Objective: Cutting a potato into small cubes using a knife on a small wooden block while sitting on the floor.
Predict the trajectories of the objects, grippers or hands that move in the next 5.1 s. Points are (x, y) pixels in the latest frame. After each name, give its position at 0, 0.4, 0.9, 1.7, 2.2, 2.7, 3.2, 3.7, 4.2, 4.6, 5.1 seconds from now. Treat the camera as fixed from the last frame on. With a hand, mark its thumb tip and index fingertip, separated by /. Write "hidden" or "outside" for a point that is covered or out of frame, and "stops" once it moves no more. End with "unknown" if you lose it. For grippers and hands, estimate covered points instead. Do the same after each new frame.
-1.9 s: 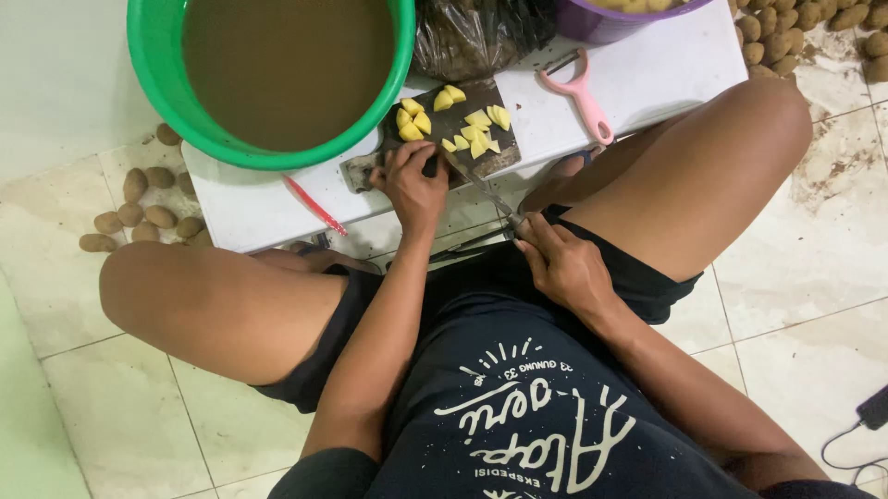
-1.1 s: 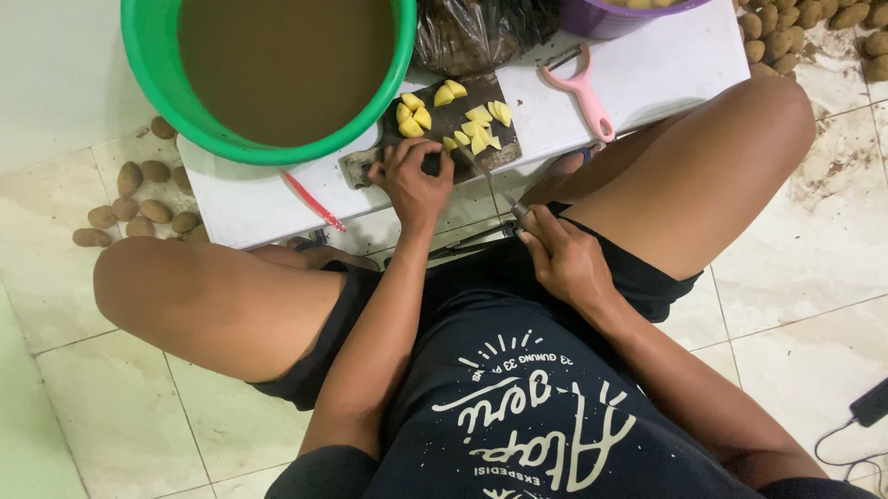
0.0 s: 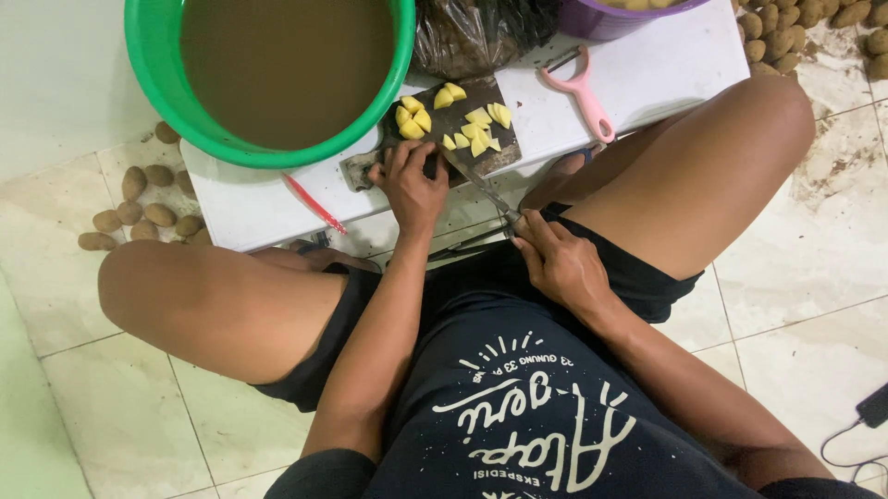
kitchen knife: (493, 195) (493, 196) (490, 191) (511, 202) (513, 192) (524, 192) (541, 184) (518, 191) (493, 196) (493, 195) (487, 187)
left hand: (440, 155)/(435, 147) (442, 153)/(438, 150) (443, 154)/(438, 150) (440, 150)/(439, 149) (445, 151)/(442, 147) (465, 153)/(471, 138) (459, 143)/(438, 143) (447, 151)/(440, 146) (439, 158)/(434, 151) stops
right hand: (515, 239)/(521, 209) (516, 238)/(523, 208) (508, 233)/(520, 203) (535, 243)/(542, 229) (532, 240)/(540, 220) (544, 240)/(553, 211) (565, 239)/(574, 205) (541, 237)/(550, 205) (515, 238)/(521, 207) stops

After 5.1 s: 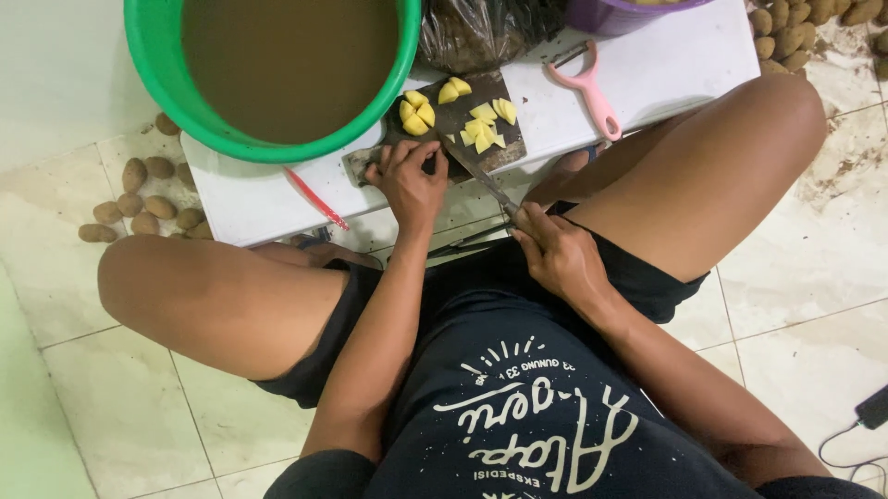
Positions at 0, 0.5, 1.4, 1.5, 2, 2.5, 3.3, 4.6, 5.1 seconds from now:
kitchen knife: (490, 186) (497, 197) (496, 192) (504, 200) (498, 198) (496, 195) (507, 197) (525, 196) (505, 194)
peeled potato wedge: (447, 93) (447, 93) (447, 93) (447, 93) (447, 93) (447, 93) (447, 93) (450, 128) (443, 156)
left hand: (437, 150)/(437, 147) (439, 151)/(437, 148) (438, 147)/(440, 148) (439, 147)/(439, 147) (440, 152)/(439, 148) (439, 149)/(438, 148) (440, 149)/(439, 150) (454, 134)/(444, 122) (440, 161)/(433, 160)
right hand: (514, 236)/(523, 202) (518, 242)/(526, 209) (519, 239)/(527, 207) (524, 245)/(535, 212) (522, 246)/(530, 215) (520, 241)/(526, 207) (532, 248)/(541, 221) (535, 237)/(547, 211) (524, 236)/(532, 206)

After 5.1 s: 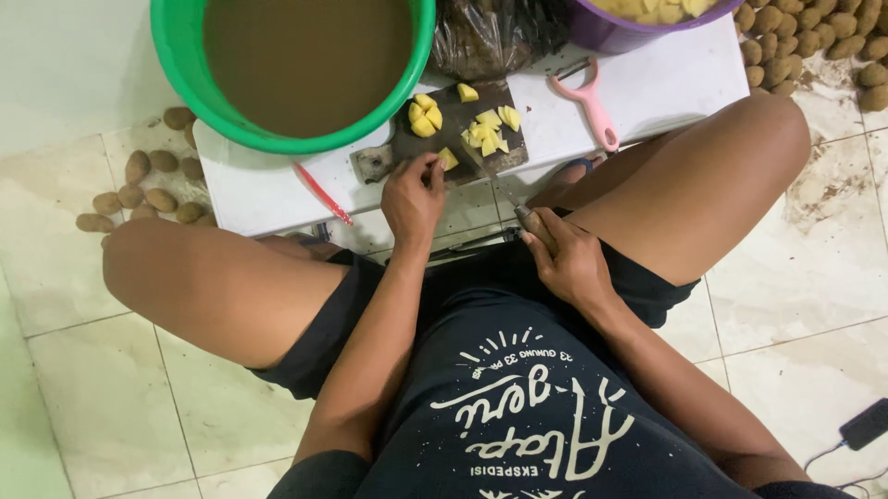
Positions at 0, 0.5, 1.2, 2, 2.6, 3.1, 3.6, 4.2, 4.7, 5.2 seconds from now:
peeled potato wedge: (447, 158) (453, 150) (456, 144) (458, 142) (457, 144) (454, 145) (455, 144) (457, 140) (453, 145) (454, 149)
left hand: (443, 163)/(436, 162) (448, 173)/(442, 157) (446, 162)/(444, 151) stops
right hand: (524, 237)/(533, 208) (519, 237)/(525, 210) (521, 238)/(528, 212) (524, 244)/(533, 220) (511, 224)/(519, 199) (521, 236)/(529, 213) (516, 239)/(525, 216) (511, 228)/(522, 207) (522, 243)/(531, 224) (523, 249)/(530, 229)

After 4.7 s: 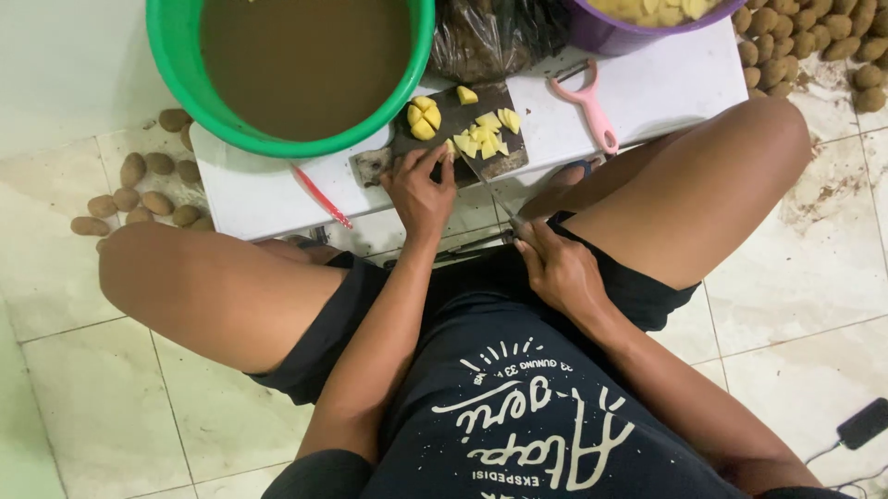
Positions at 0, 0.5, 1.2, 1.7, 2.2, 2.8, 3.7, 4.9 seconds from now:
kitchen knife: (499, 202) (499, 207) (497, 208) (494, 201) (487, 190) (513, 207) (494, 207) (501, 209)
right hand: (521, 245)/(529, 227) (522, 252)/(528, 232) (520, 251)/(525, 227) (513, 243)/(521, 224) (508, 236)/(514, 217) (546, 253)/(552, 244) (514, 252)/(526, 226) (522, 253)/(532, 238)

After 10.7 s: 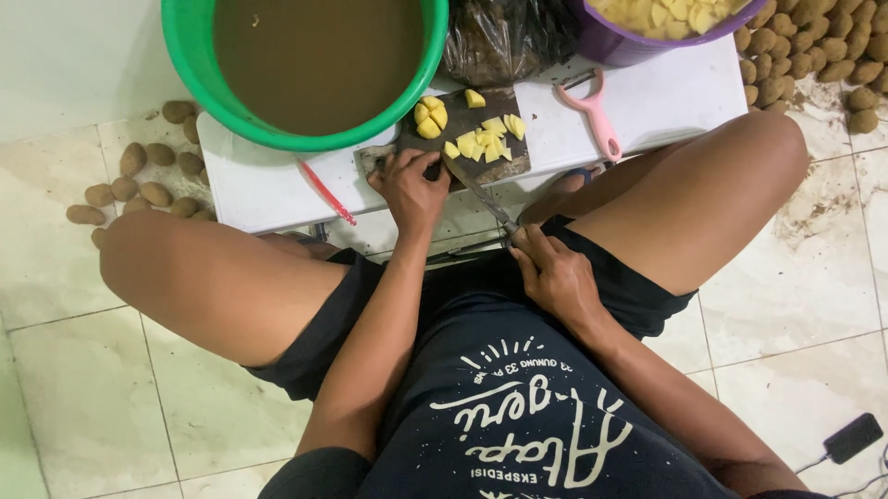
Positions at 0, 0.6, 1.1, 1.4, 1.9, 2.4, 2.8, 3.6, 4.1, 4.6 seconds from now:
kitchen knife: (490, 204) (486, 195) (500, 207) (508, 213) (506, 206) (503, 206) (503, 205) (490, 202) (491, 204) (486, 195)

